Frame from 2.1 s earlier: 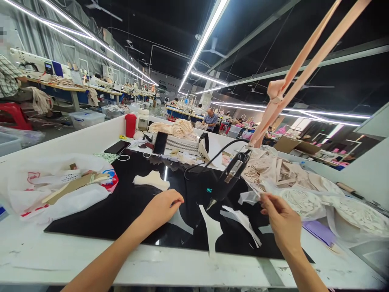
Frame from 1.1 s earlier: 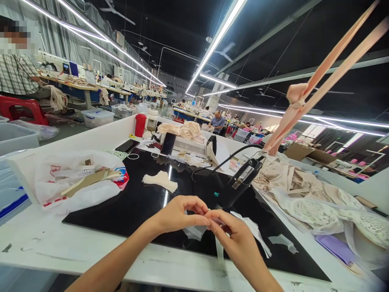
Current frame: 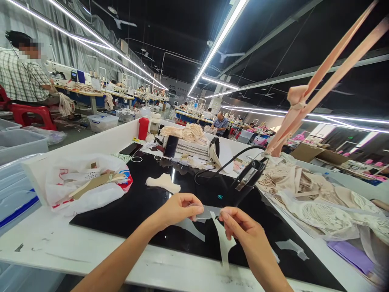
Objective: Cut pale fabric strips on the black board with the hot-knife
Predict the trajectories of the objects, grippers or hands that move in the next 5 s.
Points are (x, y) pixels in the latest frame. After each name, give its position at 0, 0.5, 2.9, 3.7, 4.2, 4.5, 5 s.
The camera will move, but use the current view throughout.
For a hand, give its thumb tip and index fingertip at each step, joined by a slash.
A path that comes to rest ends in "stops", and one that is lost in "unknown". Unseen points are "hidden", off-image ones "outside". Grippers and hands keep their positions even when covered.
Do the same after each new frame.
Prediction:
sheer pale fabric piece: (208, 213) (212, 208) hidden hidden (188, 234) (183, 225) (181, 223)
left hand: (207, 210)/(201, 213) (200, 198)/(192, 201) (189, 215)/(187, 217) (178, 232)/(182, 226) (188, 233)/(179, 234) (180, 221)/(176, 224) (175, 217)/(174, 218)
right hand: (222, 212)/(219, 218) (231, 214)/(228, 221) unknown

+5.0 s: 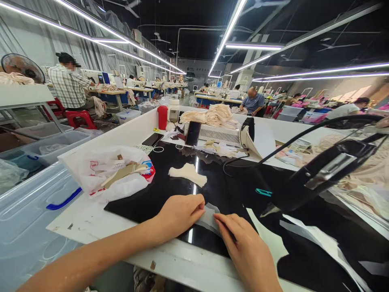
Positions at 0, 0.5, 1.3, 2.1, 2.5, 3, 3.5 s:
left hand: (202, 210)/(200, 212) (201, 212)/(198, 214) (201, 213)/(198, 217) (211, 227)/(211, 225) (212, 227)/(210, 225) (213, 229)/(209, 228) (213, 230)/(209, 226)
right hand: (219, 223)/(213, 219) (217, 226)/(212, 221) (215, 227)/(210, 223) (216, 226)/(212, 229) (218, 225)/(213, 217) (220, 225)/(215, 214) (218, 226)/(213, 213)

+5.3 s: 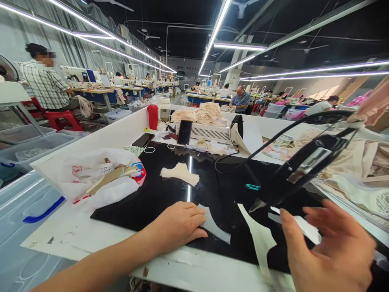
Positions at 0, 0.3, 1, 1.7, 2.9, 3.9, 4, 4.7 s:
black hot-knife cutter: (301, 169) (287, 169) (254, 170) (255, 170) (254, 171) (247, 169) (246, 168) (251, 162)

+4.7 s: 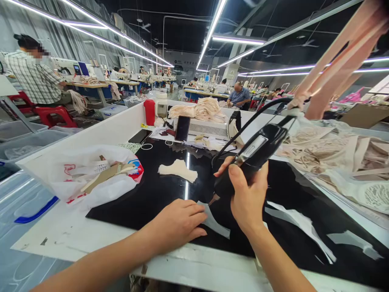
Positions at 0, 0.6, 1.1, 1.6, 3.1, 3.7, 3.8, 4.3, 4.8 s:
black hot-knife cutter: (250, 158) (293, 187) (293, 189) (296, 189) (298, 191) (239, 169) (232, 167) (217, 167) (220, 170)
left hand: (206, 234)/(206, 220) (204, 231)/(207, 219) (204, 232)/(207, 218) (223, 255)/(224, 234) (212, 239)/(217, 222) (177, 217)/(180, 213) (177, 217)/(181, 212) (173, 206)/(180, 205) (173, 206)/(181, 206)
right hand: (226, 165)/(239, 162) (263, 187)/(273, 178) (266, 186)/(276, 181) (270, 188)/(279, 183) (269, 191)/(278, 182) (215, 172)/(227, 163) (209, 170)/(221, 161) (197, 170)/(210, 162) (198, 173)/(212, 164)

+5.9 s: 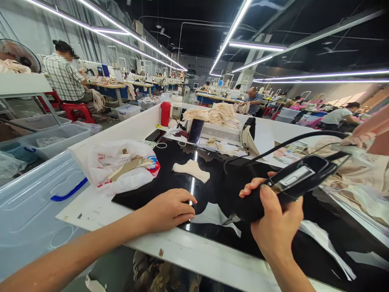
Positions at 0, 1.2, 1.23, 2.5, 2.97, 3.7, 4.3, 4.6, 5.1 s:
black hot-knife cutter: (286, 185) (260, 168) (260, 168) (256, 178) (249, 176) (272, 168) (264, 170) (269, 172) (268, 174)
left hand: (193, 216)/(195, 219) (196, 229)/(213, 206) (197, 229)/(214, 206) (196, 229)/(214, 206) (195, 229)/(214, 206) (193, 205)/(192, 207) (201, 206)/(205, 207) (209, 224)/(214, 211) (208, 237)/(217, 215)
right hand: (260, 184)/(271, 177) (238, 169)/(249, 164) (237, 169)/(248, 164) (231, 177)/(243, 169) (224, 177)/(235, 169) (246, 170)/(262, 162) (239, 169)/(256, 163) (243, 170)/(260, 166) (242, 173)/(259, 168)

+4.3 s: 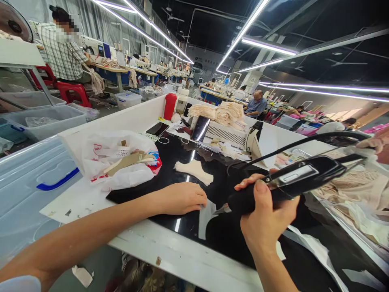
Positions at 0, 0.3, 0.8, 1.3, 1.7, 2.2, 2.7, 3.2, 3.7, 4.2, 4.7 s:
black hot-knife cutter: (286, 183) (291, 187) (289, 188) (288, 192) (291, 200) (297, 209) (297, 208) (318, 206) (301, 198) (293, 196) (299, 196)
sheer pale fabric piece: (206, 215) (206, 216) (206, 220) (206, 220) (206, 220) (206, 220) (206, 220) (216, 213) (216, 218) stops
left hand: (202, 210)/(206, 210) (209, 230)/(216, 217) (207, 244)/(218, 221) (207, 245)/(216, 221) (209, 248)/(218, 221) (209, 249)/(218, 221) (209, 247)/(218, 220) (203, 208)/(208, 216) (206, 227)/(214, 225) (207, 226)/(215, 223) (204, 234)/(216, 227)
right hand: (256, 179)/(274, 173) (260, 181)/(278, 177) (258, 184)/(276, 180) (256, 187)/(275, 181) (256, 193)/(273, 185) (261, 201)/(275, 189) (258, 201)/(274, 191) (282, 199)/(300, 191) (271, 193)/(286, 185) (263, 192)/(280, 185) (266, 191)/(281, 181)

